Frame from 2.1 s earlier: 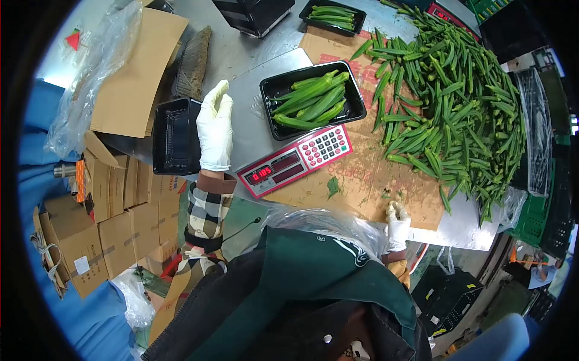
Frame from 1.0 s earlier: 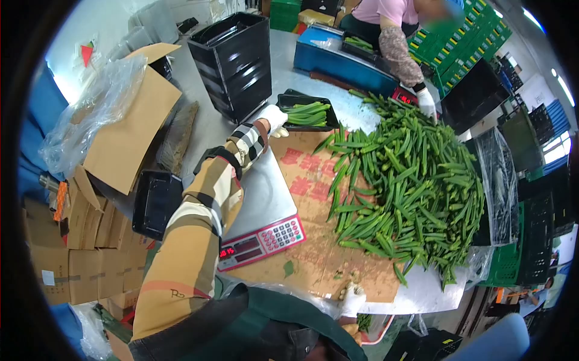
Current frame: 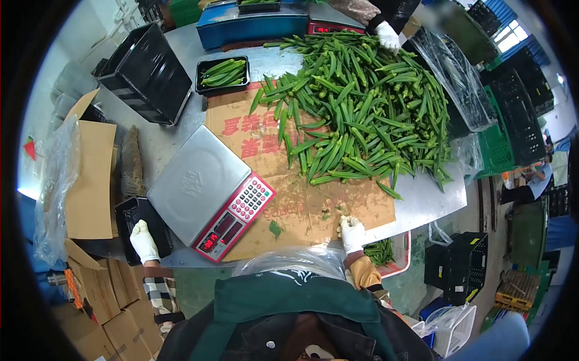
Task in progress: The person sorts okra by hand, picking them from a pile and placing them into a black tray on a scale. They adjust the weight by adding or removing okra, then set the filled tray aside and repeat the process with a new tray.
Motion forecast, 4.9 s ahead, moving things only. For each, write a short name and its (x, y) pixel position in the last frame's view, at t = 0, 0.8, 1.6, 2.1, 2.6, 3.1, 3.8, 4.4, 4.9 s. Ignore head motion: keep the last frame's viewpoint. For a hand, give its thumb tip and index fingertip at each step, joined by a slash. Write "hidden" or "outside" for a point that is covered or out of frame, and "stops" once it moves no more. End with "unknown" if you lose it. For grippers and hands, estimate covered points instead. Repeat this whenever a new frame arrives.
black plastic tray: (143, 229) (186, 184) (179, 181) stops
bunch of green okra: hidden hidden hidden hidden hidden hidden (322, 186) (320, 163) (312, 162)
bunch of green okra: hidden hidden hidden hidden hidden (361, 215) (357, 211) (359, 192) (364, 198)
left hand: (141, 220)/(143, 220) (229, 174)/(230, 158) (336, 176)/(330, 167) (317, 191)/(313, 187) (311, 196)/(310, 183) (293, 193)/(297, 178) (326, 194)/(321, 183) (325, 174)/(321, 165) (321, 170)/(316, 163)
right hand: (342, 217)/(340, 223) (347, 198)/(350, 193) (346, 176)/(351, 164) (356, 204)/(371, 188) (399, 263)/(416, 255) (359, 223)/(365, 214) (359, 220)/(362, 209) (354, 201)/(363, 192) (357, 205)/(367, 195)

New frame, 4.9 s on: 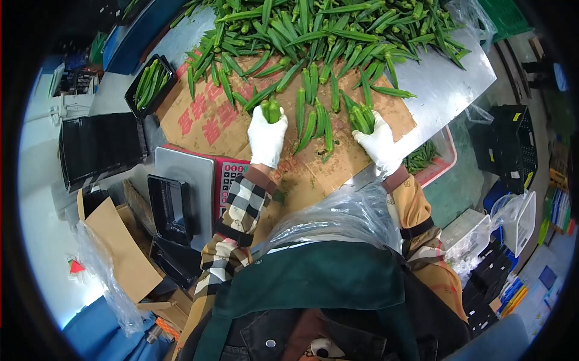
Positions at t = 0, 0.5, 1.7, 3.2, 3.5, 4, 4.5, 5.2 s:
bunch of green okra: (271, 111) (296, 113) (320, 131) (265, 169) (182, 205) (167, 210) stops
bunch of green okra: (361, 117) (332, 134) (344, 111) (273, 172) hidden hidden hidden hidden
left hand: (285, 113)/(276, 108) (313, 123)/(311, 114) (312, 135)/(308, 128) (221, 173)/(242, 159) (142, 215)/(161, 199) (128, 246)/(134, 229) (175, 242)/(162, 238) (147, 230)/(138, 224)
right hand: (354, 130)/(364, 111) (331, 151)/(328, 127) (355, 120)/(356, 104) (254, 184)/(250, 170) (161, 233)/(162, 213) (258, 172)/(253, 171) (307, 162)/(301, 159) (300, 168)/(295, 164)

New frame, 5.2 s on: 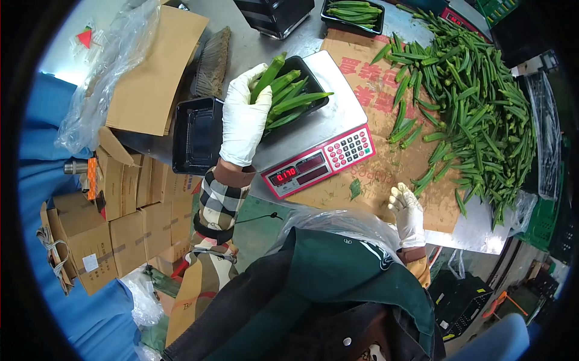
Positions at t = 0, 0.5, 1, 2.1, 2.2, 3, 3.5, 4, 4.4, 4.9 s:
green okra pod: (301, 100) (315, 97) (324, 103) hidden hidden hidden hidden hidden hidden hidden
green okra pod: hidden hidden hidden hidden hidden hidden hidden (369, 168) (323, 145) (274, 123)
left hand: (271, 86)/(265, 70) (313, 110)/(309, 94) (325, 116)/(317, 101) (257, 122)/(253, 123) (254, 120)/(247, 120) (237, 109)/(229, 100) (244, 109)/(236, 97) (374, 178)/(379, 160) (279, 103)/(278, 90) (263, 122)/(228, 100)
right hand: (406, 191)/(399, 185) (400, 191)/(399, 178) (432, 208)/(431, 200) (406, 220)/(403, 221) (407, 220)/(404, 220) (432, 200)/(430, 200) (434, 177)/(436, 180) (370, 193)/(368, 184) (385, 189)/(384, 181) (372, 204)/(374, 195)

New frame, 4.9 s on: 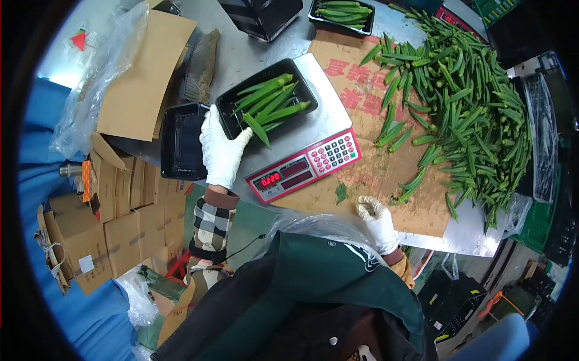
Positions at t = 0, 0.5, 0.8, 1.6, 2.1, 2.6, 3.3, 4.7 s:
black plastic tray: (267, 101) (268, 103) (300, 69) (336, 29) (339, 23) stops
black plastic tray: (185, 142) (185, 142) (185, 142) (185, 142) (185, 142) (195, 144) (203, 140) (272, 101)
bunch of green okra: (270, 99) (270, 105) (302, 70) (337, 30) (341, 23) stops
green okra pod: (256, 129) (277, 107) hidden hidden hidden hidden hidden hidden
left hand: (245, 128)/(211, 106) (246, 128)/(235, 115) (263, 86)/(266, 84) (311, 26)/(303, 28) (261, 13)/(273, 4) (195, 127)/(184, 121) (204, 126)/(202, 120) (467, 131)/(466, 102)
right hand: (358, 209)/(360, 200) (360, 208)/(362, 200) (358, 208)/(360, 200) (375, 194)/(378, 188) (368, 202)/(373, 193) (368, 217)/(372, 206) (369, 222)/(373, 212) (473, 152)/(468, 154)

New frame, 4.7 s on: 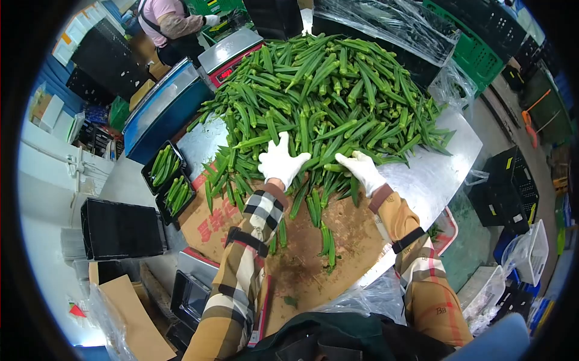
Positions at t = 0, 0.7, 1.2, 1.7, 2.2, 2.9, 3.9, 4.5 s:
bunch of green okra: hidden hidden hidden (295, 296) (277, 300) (286, 275) (299, 263) (299, 264)
bunch of green okra: hidden hidden hidden hidden (324, 219) (385, 228) (357, 229) (340, 228)
left hand: (307, 156)/(282, 136) (328, 256)/(320, 226) (292, 301)/(288, 285) (299, 303)/(292, 299) (273, 305)/(281, 286) (290, 280)/(272, 271) (305, 268)/(292, 262) (311, 275)/(299, 265)
right hand: (336, 156)/(342, 155) (325, 241)/(325, 217) (353, 255)/(352, 238) (333, 252)/(329, 242) (334, 230)/(333, 217) (384, 235)/(392, 223) (356, 242)/(370, 224) (339, 238)/(344, 221)

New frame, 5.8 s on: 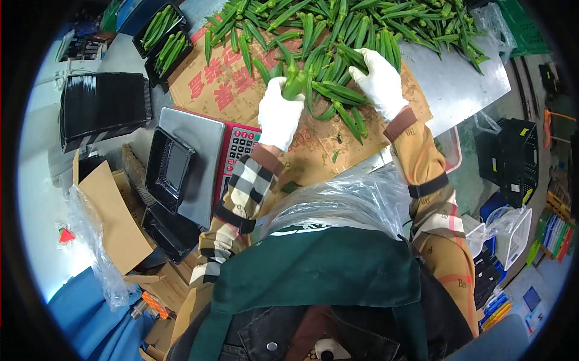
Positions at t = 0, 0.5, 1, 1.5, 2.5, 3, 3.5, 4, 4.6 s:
bunch of green okra: (294, 83) (305, 78) (288, 126) (299, 129) (215, 140) (161, 183) stops
bunch of green okra: (354, 59) (354, 85) (334, 84) (333, 126) (303, 134) (279, 150) (261, 149) (143, 191) (143, 195)
green okra pod: hidden hidden hidden hidden (269, 129) (247, 155) (239, 171) (241, 187) (370, 148)
left hand: (298, 95)/(286, 83) (310, 92)/(296, 77) (302, 131)/(298, 127) (308, 144)/(306, 119) (234, 149)/(225, 135) (191, 168)/(173, 155) (222, 171)/(220, 160) (224, 184)/(225, 177) (172, 194)/(166, 189)
right hand: (351, 69)/(355, 54) (353, 102)/(357, 84) (346, 96)/(343, 82) (319, 143)/(314, 128) (286, 151)/(284, 137) (258, 160)/(257, 149) (246, 166)/(243, 144) (145, 191)/(118, 169) (363, 158)/(358, 142)

